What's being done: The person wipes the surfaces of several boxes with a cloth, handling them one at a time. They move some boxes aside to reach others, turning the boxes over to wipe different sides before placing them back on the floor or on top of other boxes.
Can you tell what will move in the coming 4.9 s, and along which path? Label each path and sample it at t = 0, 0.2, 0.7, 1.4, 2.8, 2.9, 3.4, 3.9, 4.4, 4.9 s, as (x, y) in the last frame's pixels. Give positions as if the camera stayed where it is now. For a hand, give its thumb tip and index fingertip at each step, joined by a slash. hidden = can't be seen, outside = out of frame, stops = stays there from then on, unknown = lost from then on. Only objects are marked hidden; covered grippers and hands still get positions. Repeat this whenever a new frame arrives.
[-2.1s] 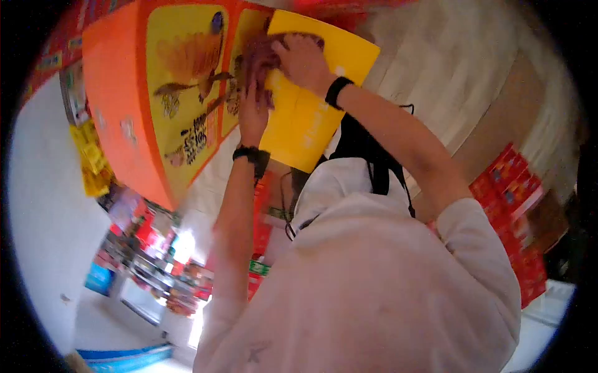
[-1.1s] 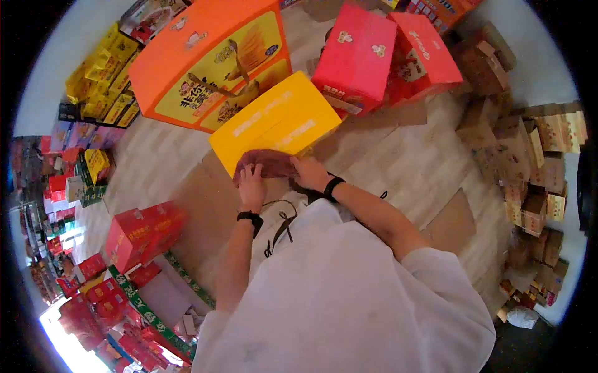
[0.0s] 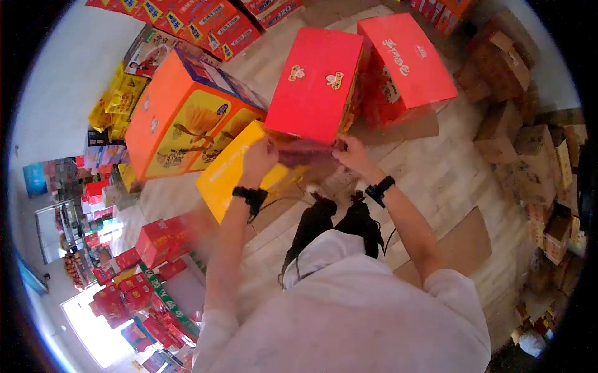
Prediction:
maroon cleaning cloth: (305, 152) (299, 117) (295, 113) (312, 67) (291, 115) (295, 109) (330, 42) (311, 83) (336, 170) (385, 161)
left hand: (274, 148)/(271, 143) (274, 121)/(271, 106) (294, 136)/(291, 110) (316, 84)/(314, 64) (285, 123)/(283, 103) (285, 113)/(284, 93) (311, 49)/(309, 34) (299, 97)/(289, 81) (326, 183)/(324, 166) (370, 170)/(362, 156)
right hand: (331, 154)/(332, 146) (332, 128)/(331, 117) (314, 138)/(320, 119) (339, 78)/(339, 71) (315, 126)/(320, 113) (317, 120)/(322, 107) (350, 48)/(352, 38) (331, 80)/(332, 67) (353, 159)/(355, 152) (405, 159)/(405, 152)

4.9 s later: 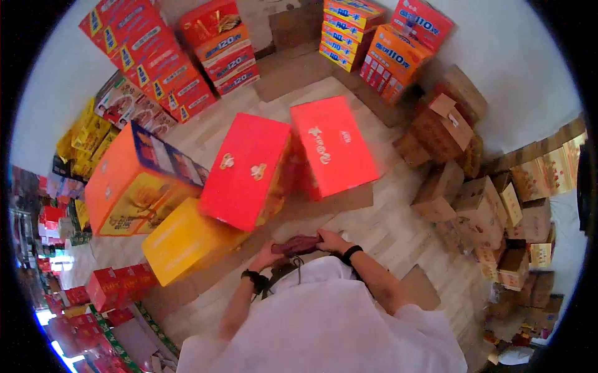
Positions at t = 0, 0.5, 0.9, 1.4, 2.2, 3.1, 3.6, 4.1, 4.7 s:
maroon cleaning cloth: (299, 245) (345, 173) (336, 162) (323, 113) (324, 110) (337, 171) (333, 65) (334, 92) (338, 154)
left hand: (284, 254)/(279, 241) (323, 181)/(317, 167) (329, 175)/(320, 159) (305, 122)/(301, 109) (307, 113)/(300, 101) (305, 176)/(307, 163) (288, 67)/(291, 54) (321, 124)/(324, 117) (333, 199)/(334, 195)
right hand: (317, 243)/(319, 237) (366, 174)/(366, 163) (358, 172)/(357, 160) (343, 116)/(340, 108) (348, 117)/(341, 112) (372, 166)/(368, 163) (368, 55)/(363, 53) (373, 105)/(369, 101) (387, 168)/(385, 165)

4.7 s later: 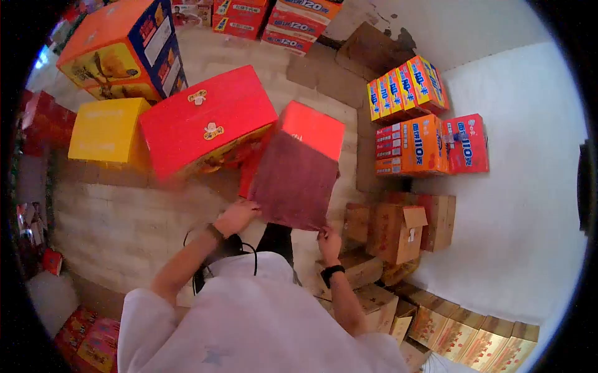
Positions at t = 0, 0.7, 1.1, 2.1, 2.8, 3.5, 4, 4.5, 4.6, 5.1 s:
maroon cleaning cloth: (293, 182) (301, 206) (382, 126) (294, 203) (305, 188) (311, 183) (305, 196) (277, 252) (282, 231) (321, 152)
left hand: (253, 215)/(257, 212) (271, 172)/(276, 167) (340, 84)/(352, 76) (247, 224)/(250, 218) (268, 157)/(268, 155) (285, 155)/(284, 147) (275, 175)/(277, 167) (228, 238)/(230, 233) (236, 211)/(239, 206) (270, 169)/(271, 162)
right hand: (323, 230)/(324, 226) (348, 231)/(353, 224) (424, 162)/(431, 155) (330, 252)/(330, 249) (356, 194)/(354, 191) (338, 185)/(337, 179) (332, 215)/(338, 208) (325, 261)/(322, 257) (337, 238)/(335, 234) (366, 184)/(370, 177)

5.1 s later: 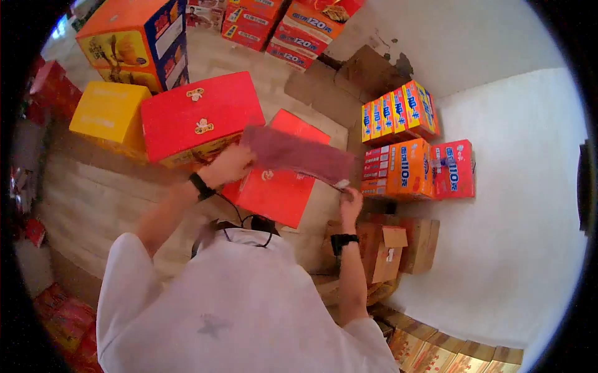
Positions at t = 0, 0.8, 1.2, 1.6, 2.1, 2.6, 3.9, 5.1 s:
maroon cleaning cloth: (299, 157) (286, 171) (294, 169) (302, 184) (276, 222) (406, 132) (252, 202) (294, 247)
left hand: (248, 165)/(250, 159) (267, 150)/(262, 139) (266, 168)/(261, 158) (295, 185)/(296, 180) (271, 209)/(271, 204) (380, 119)/(376, 115) (218, 230)/(225, 227) (278, 233)/(278, 228)
right hand: (342, 194)/(346, 187) (275, 205)/(272, 204) (275, 201)/(272, 202) (296, 208)/(278, 193) (295, 229)/(291, 214) (426, 146)/(428, 133) (247, 243)/(242, 238) (318, 240)/(318, 234)

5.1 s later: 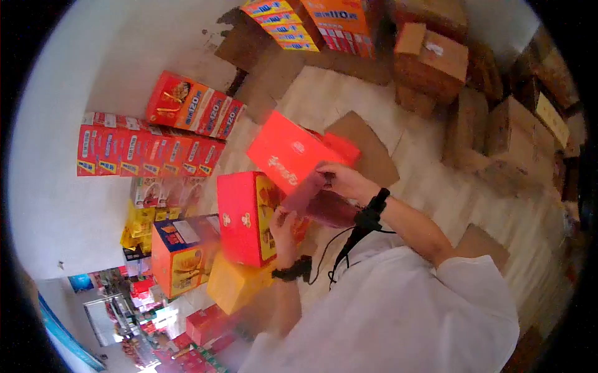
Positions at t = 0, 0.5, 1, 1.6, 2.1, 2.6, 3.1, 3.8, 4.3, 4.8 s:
maroon cleaning cloth: (316, 200) (225, 118) (283, 143) (288, 140) (289, 165) (305, 207) (332, 236) (213, 142) (286, 167) (296, 182)
left hand: (293, 212)/(289, 211) (216, 162)/(211, 157) (293, 179)/(293, 184) (290, 163)/(289, 169) (292, 203)/(294, 206) (318, 241)/(320, 247) (309, 247)/(315, 243) (215, 174)/(219, 173) (296, 203)/(301, 206) (308, 221)/(311, 219)
right hand: (318, 173)/(313, 171) (243, 105)/(237, 101) (297, 139)/(297, 141) (309, 149)/(309, 149) (314, 181)/(316, 180) (340, 216)/(340, 216) (347, 210)/(346, 209) (253, 126)/(255, 127) (317, 176)/(321, 178) (333, 190)/(336, 191)

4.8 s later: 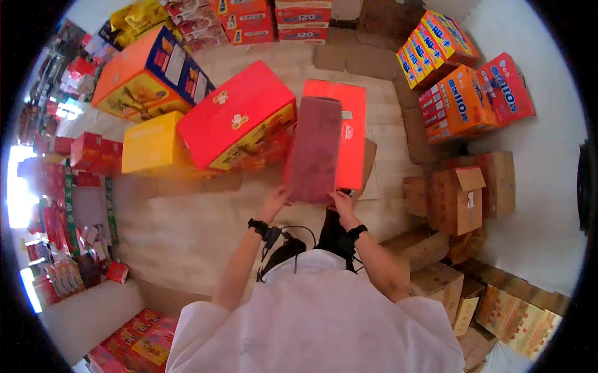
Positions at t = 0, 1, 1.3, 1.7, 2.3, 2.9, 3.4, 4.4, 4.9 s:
maroon cleaning cloth: (316, 150) (307, 221) (355, 126) (378, 60) (347, 117) (346, 122) (341, 163) (319, 182) (319, 141)
left hand: (290, 188)/(290, 188) (280, 224)/(271, 225) (325, 129)/(316, 129) (352, 85)/(347, 87) (322, 142)/(323, 146) (324, 156)/(319, 154) (317, 208)/(316, 206) (288, 172)/(295, 171) (320, 163)/(310, 143)
right hand: (330, 190)/(329, 191) (334, 207)/(324, 199) (386, 115)/(376, 108) (399, 75)/(390, 75) (366, 130)/(364, 134) (366, 141)/(366, 143) (356, 198)/(358, 200) (345, 170)/(339, 168) (324, 147)/(321, 129)

